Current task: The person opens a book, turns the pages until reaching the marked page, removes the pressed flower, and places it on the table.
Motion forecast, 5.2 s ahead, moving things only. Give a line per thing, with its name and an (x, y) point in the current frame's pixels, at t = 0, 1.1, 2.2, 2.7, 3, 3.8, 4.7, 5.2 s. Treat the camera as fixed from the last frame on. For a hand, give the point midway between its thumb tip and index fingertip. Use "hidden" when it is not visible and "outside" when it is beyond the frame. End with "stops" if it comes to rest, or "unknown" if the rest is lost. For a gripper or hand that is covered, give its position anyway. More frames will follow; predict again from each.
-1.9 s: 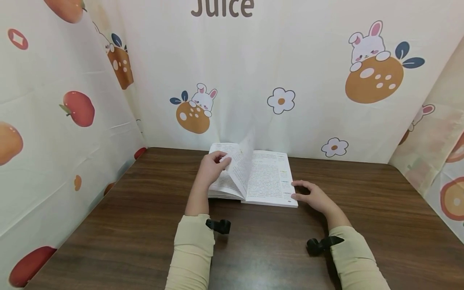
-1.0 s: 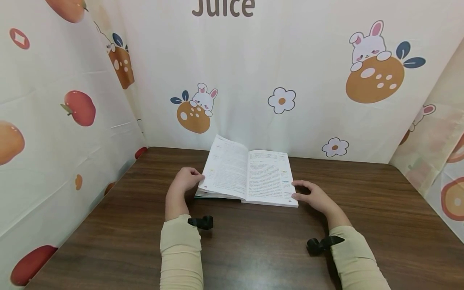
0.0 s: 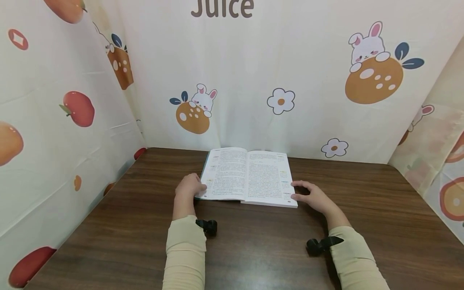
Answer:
left hand: (203, 187) (241, 186) (255, 182) (273, 196) (273, 198) (267, 179) (240, 161) (217, 162)

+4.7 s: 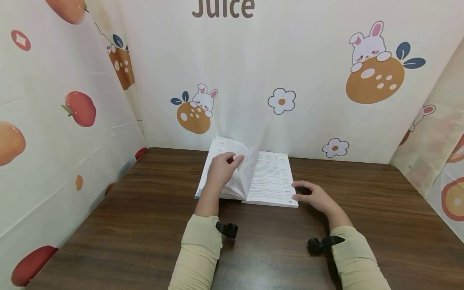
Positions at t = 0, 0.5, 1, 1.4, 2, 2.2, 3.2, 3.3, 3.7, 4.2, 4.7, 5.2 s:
left hand: (241, 161) (218, 162) (207, 169) (200, 183) (202, 189) (205, 186) (242, 184) (242, 184) (243, 183) (247, 182) (249, 181) (274, 194)

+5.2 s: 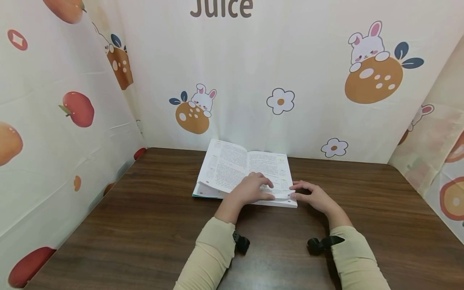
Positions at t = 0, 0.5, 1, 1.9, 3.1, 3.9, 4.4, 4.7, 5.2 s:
left hand: (273, 194) (273, 199) (272, 202) (270, 175) (226, 158) (201, 184) (210, 184) (238, 182) (244, 184)

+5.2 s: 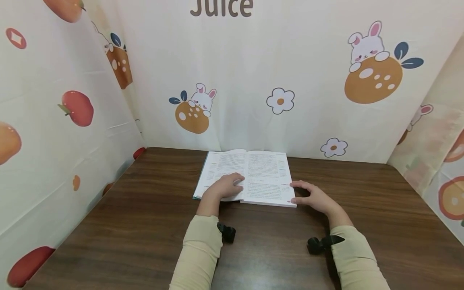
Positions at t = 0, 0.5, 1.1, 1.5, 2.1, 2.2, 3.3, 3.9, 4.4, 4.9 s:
left hand: (243, 184) (244, 183) (246, 180) (253, 179) (268, 188) (271, 192) (267, 181) (246, 164) (218, 167) (202, 187)

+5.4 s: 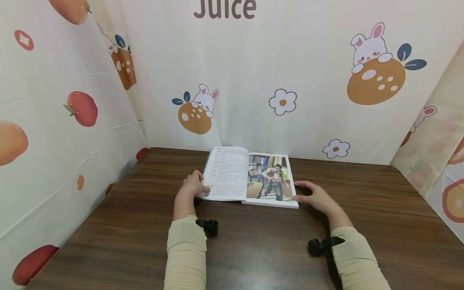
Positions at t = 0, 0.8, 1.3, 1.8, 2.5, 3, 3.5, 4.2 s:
paperback book: (248, 177) (248, 178) (248, 178) (248, 178) (248, 178) (248, 177) (248, 176) (270, 179)
small yellow pressed flower: (283, 177) (284, 177) (282, 177) (305, 174) stops
left hand: (206, 186) (222, 184) (221, 184) (222, 184) (220, 183) (206, 171) (204, 164) (264, 193)
right hand: (295, 191) (296, 181) (295, 182) (313, 179) unknown

